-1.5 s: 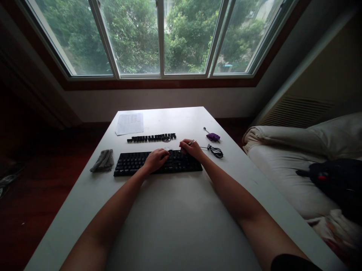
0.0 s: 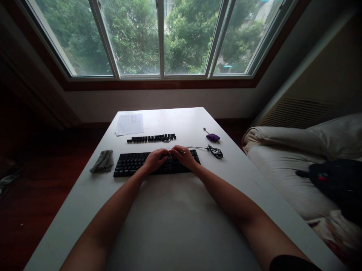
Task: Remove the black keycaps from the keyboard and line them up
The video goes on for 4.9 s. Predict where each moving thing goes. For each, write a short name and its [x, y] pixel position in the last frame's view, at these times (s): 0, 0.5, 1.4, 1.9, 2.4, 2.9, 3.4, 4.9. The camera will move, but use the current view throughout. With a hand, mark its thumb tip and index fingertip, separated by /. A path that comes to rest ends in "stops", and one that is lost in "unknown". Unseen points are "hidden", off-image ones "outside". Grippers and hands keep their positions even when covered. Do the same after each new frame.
wire keycap puller: [178, 152] [176, 153] [175, 151] [174, 150] [174, 153] [174, 154] [179, 140] [181, 134]
black keycap: [169, 154] [166, 153] [165, 152] [166, 152] [167, 152] [167, 153] [174, 140] [177, 138]
right hand: [172, 151]/[172, 155] [170, 153]/[169, 152] [174, 148]/[171, 156] [170, 154]/[170, 150] [169, 156]/[168, 152] [170, 156]/[168, 151] [176, 144]/[176, 140] [179, 135]/[180, 133]

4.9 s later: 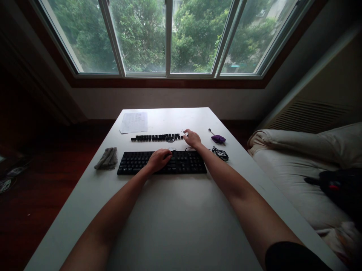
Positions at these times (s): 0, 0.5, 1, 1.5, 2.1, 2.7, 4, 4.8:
wire keycap puller: [186, 134] [195, 135] [196, 142] [192, 145] [192, 149] [198, 146] [186, 151] [183, 152]
black keycap: hidden hidden hidden hidden [188, 154] [192, 152] [176, 154] [173, 153]
right hand: [185, 136]/[185, 133] [194, 136]/[190, 139] [194, 142]/[191, 141] [191, 145]/[188, 142] [189, 151]/[188, 151] [195, 148]/[193, 149] [182, 152]/[179, 152] [180, 154]/[178, 154]

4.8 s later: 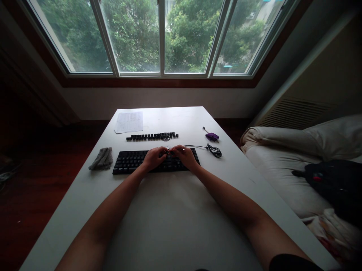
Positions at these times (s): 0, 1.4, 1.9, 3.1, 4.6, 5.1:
wire keycap puller: [178, 149] [180, 148] [175, 153] [175, 154] [182, 134] [181, 134]
black keycap: [168, 151] [165, 152] [167, 151] [168, 152] [180, 135] [180, 135]
right hand: [174, 151]/[172, 151] [179, 147]/[175, 150] [170, 157]/[170, 152] [170, 157]/[169, 152] [182, 137]/[182, 134] [181, 136]/[181, 134]

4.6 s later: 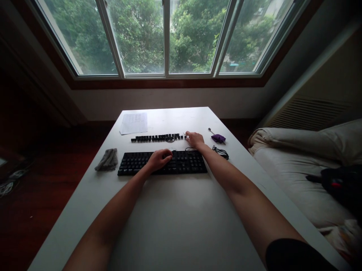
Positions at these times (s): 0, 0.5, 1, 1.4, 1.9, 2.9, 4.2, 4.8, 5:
wire keycap puller: [187, 135] [186, 135] [187, 134] [198, 132] [202, 138] [198, 141] [196, 145] stops
right hand: [187, 139]/[187, 136] [186, 138]/[186, 135] [186, 135]/[187, 134] [198, 126]/[192, 134] [198, 139]/[197, 138] [195, 143]/[195, 142] [194, 149]/[194, 149] [196, 150]/[192, 150] [196, 150]/[192, 150]

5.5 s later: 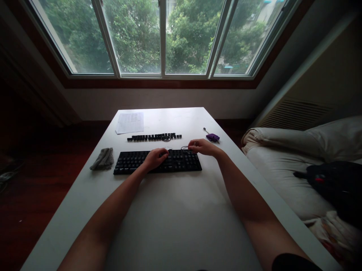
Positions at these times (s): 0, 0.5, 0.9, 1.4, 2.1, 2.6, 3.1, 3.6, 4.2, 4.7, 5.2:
wire keycap puller: [194, 144] [197, 143] [197, 144] [201, 143] [182, 147] [178, 149] [177, 150] [180, 148] [175, 154] [174, 153] [176, 150]
black keycap: [188, 151] [190, 150] [191, 150] [195, 149] [173, 151] [170, 152] [169, 152] [166, 152] [168, 152] [168, 151] [171, 150]
right hand: [189, 149]/[189, 150] [192, 147]/[191, 149] [192, 147]/[191, 150] [196, 144]/[194, 146] [178, 149]/[174, 148] [174, 152]/[172, 152] [174, 150]/[171, 151] [177, 146]/[177, 154] [171, 157]/[171, 152] [170, 156]/[170, 152] [174, 152]/[174, 148]

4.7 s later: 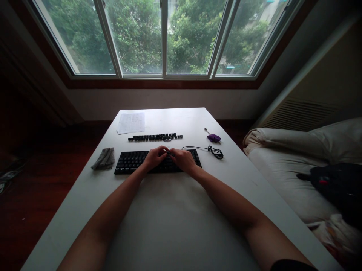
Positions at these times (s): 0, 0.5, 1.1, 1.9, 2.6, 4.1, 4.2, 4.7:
wire keycap puller: [174, 154] [177, 151] [191, 136] [187, 135] [187, 134] [195, 139] stops
black keycap: [169, 151] [172, 150] [188, 138] [184, 137] stops
right hand: [171, 157]/[170, 152] [175, 152]/[175, 148] [190, 140]/[191, 138] [186, 137]/[187, 135] [185, 137]/[186, 135] [191, 139]/[191, 144] [191, 140]/[192, 145] [190, 145]/[191, 147]

